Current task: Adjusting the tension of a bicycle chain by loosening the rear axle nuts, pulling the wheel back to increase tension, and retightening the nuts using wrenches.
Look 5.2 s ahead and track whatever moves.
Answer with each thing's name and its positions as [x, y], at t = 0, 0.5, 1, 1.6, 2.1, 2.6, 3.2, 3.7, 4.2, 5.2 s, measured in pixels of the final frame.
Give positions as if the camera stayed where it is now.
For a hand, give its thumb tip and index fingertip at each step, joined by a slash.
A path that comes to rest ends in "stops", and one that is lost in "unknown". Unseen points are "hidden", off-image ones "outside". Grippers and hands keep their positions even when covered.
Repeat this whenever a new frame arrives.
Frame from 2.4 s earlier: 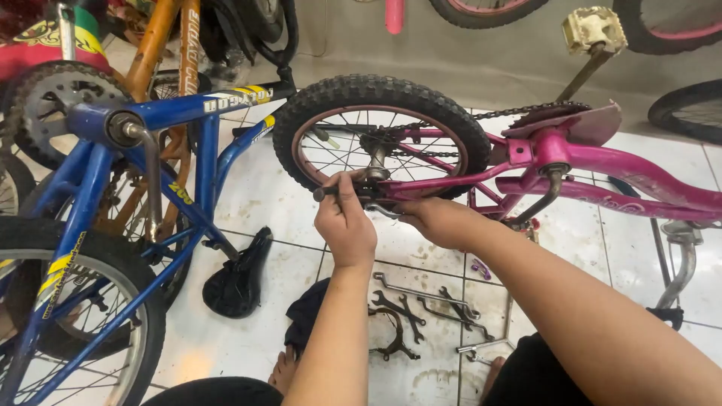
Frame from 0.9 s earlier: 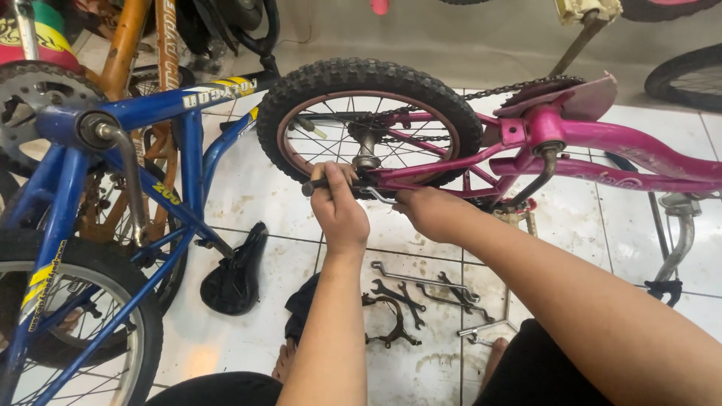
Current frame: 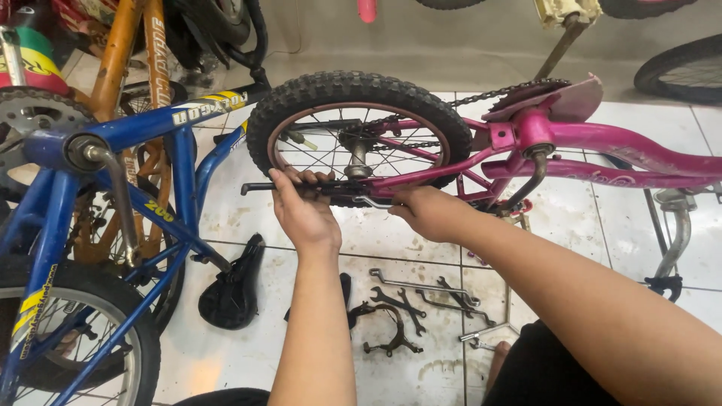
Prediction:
silver offset ring wrench: [404, 208] [401, 217] [411, 205] [409, 206] [399, 217] [387, 222] [394, 219] [396, 219] [404, 209] [387, 218]
left hand: [268, 168]/[294, 182] [266, 165]/[293, 178] [267, 166]/[295, 177] [266, 167]/[294, 177] [266, 165]/[294, 176] [265, 166]/[291, 176] [266, 166]/[293, 176] [275, 166]/[301, 180] [281, 166]/[309, 187] [273, 164]/[298, 184]
right hand: [394, 208]/[394, 209] [392, 219]/[395, 223] [401, 203]/[404, 204] [395, 206]/[410, 209] [393, 216]/[396, 214] [383, 220]/[378, 213] [384, 218]/[378, 211] [377, 220]/[380, 219] [388, 211]/[386, 207] [377, 214]/[381, 213]

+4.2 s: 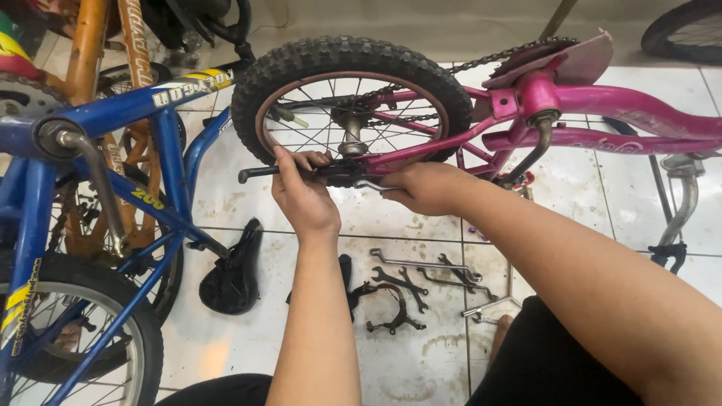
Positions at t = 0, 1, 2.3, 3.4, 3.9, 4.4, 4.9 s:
silver offset ring wrench: [406, 189] [389, 200] [394, 196] [402, 203] [386, 215] [391, 212] [390, 210]
black bicycle kickstand: [291, 170] [285, 169] [286, 171] [332, 171] stops
left hand: [274, 149]/[304, 170] [265, 147]/[293, 168] [264, 149]/[293, 169] [345, 158]/[344, 155] [348, 207]/[355, 209] [345, 192]/[353, 198] [325, 189]/[329, 194]
right hand: [389, 192]/[387, 189] [377, 196]/[381, 195] [377, 192]/[382, 196] [387, 205]/[395, 204] [361, 216]/[365, 217] [371, 210]/[378, 213] [388, 211]/[416, 234]

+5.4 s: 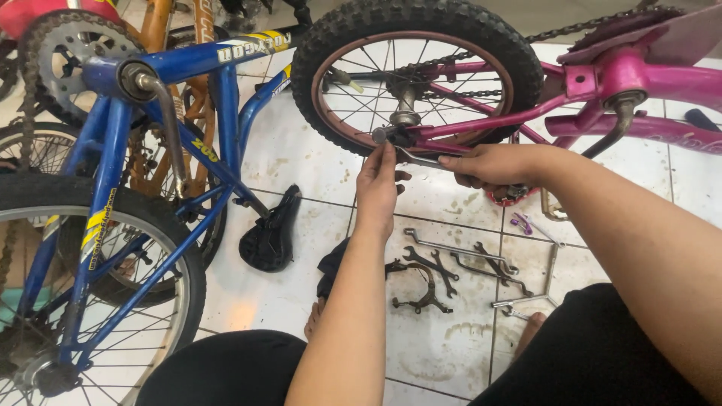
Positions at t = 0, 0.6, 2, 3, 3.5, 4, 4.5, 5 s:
silver offset ring wrench: [451, 168] [431, 211] [388, 235] [443, 245] [431, 253] stops
dark open-end wrench: hidden hidden [433, 240] [342, 196] [343, 146] [321, 92] [351, 118] [370, 126]
left hand: [390, 144]/[395, 146] [352, 160]/[366, 167] [351, 191]/[356, 202] [341, 186]/[352, 187] [343, 141]/[342, 133] [335, 104]/[328, 85] [356, 130]/[357, 119] [370, 141]/[381, 135]
right hand: [440, 160]/[475, 189] [432, 229]/[445, 220] [441, 246]/[443, 252] [431, 245]/[435, 245] [427, 264]/[431, 245] [427, 267]/[426, 248] stops

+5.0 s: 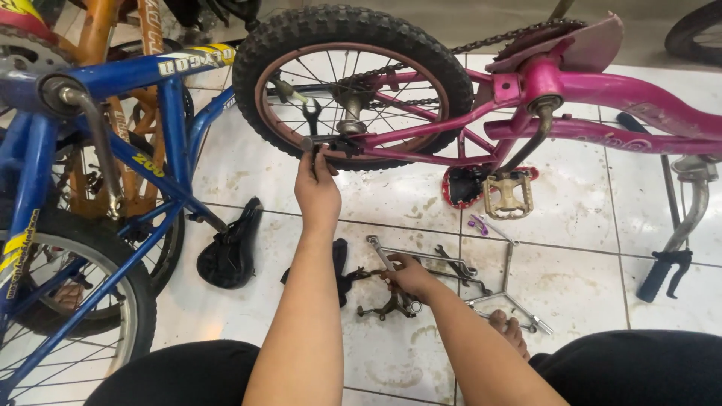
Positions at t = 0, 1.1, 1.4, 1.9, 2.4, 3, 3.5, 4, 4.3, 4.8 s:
silver offset ring wrench: [389, 265] [386, 227] [405, 199] [400, 176] [412, 165] [410, 168] [403, 174] [403, 175] [408, 174] [410, 173]
dark open-end wrench: [314, 141] [323, 207] [353, 252] [359, 263] stops
black bicycle kickstand: [326, 141] [326, 141] [326, 141] [326, 141] [339, 141] [311, 140] [294, 139] [293, 146] [303, 143] [305, 145]
left hand: [317, 155]/[328, 149] [325, 205]/[336, 211] [357, 255]/[358, 258] [369, 227]/[339, 214] [367, 117]/[364, 154] [304, 103]/[312, 142] [278, 104]/[278, 129] [278, 119]/[280, 131] [290, 122]/[292, 134] [301, 133]/[271, 150]
right hand: [388, 274]/[387, 261] [382, 227]/[386, 224] [403, 197]/[400, 194] [405, 176]/[399, 175] [408, 165]/[403, 166] [411, 165]/[407, 171] [417, 177]/[407, 176] [414, 174]/[410, 180] stops

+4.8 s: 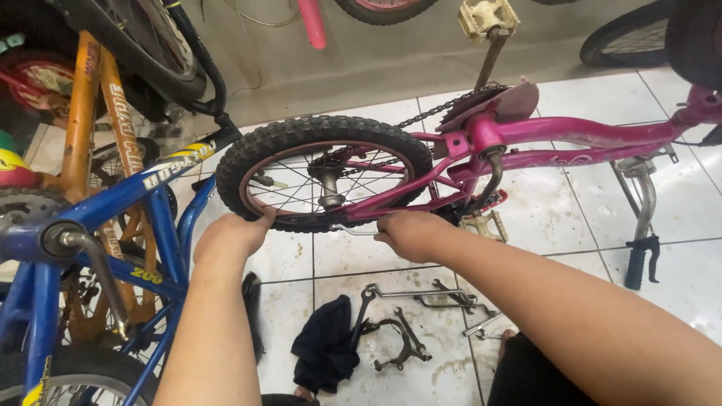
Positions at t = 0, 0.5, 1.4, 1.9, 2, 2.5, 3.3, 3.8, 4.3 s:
silver offset ring wrench: [381, 233] [374, 232] [368, 231] [367, 229] [367, 229] [370, 234] [381, 232] stops
left hand: [273, 216]/[248, 234] [288, 223]/[285, 216] [290, 226]/[287, 220] [298, 231]/[286, 219] [306, 239]/[287, 219] [323, 238]/[297, 226] [317, 232]/[298, 223] [326, 236]/[298, 222] [321, 232]/[300, 219]
right hand: [381, 233]/[385, 237] [375, 231]/[379, 235] [376, 234]/[382, 231] [370, 226]/[381, 224] [368, 225]/[380, 225] [370, 234]/[378, 237] [397, 228]/[409, 244] [393, 218]/[412, 235] [391, 228]/[410, 240]

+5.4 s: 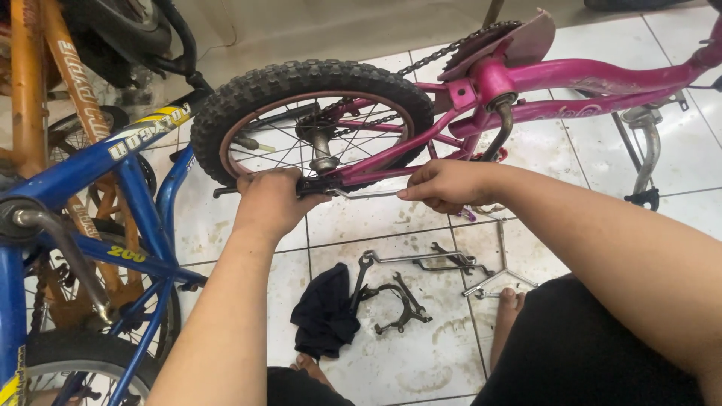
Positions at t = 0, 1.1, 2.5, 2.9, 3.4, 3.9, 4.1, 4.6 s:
right hand: [406, 194]/[417, 206] [407, 193]/[421, 198] [405, 187]/[421, 204] [404, 186]/[417, 198] [401, 188]/[419, 198] [395, 202]/[411, 211] [400, 210]/[416, 219] [420, 201]/[429, 208]

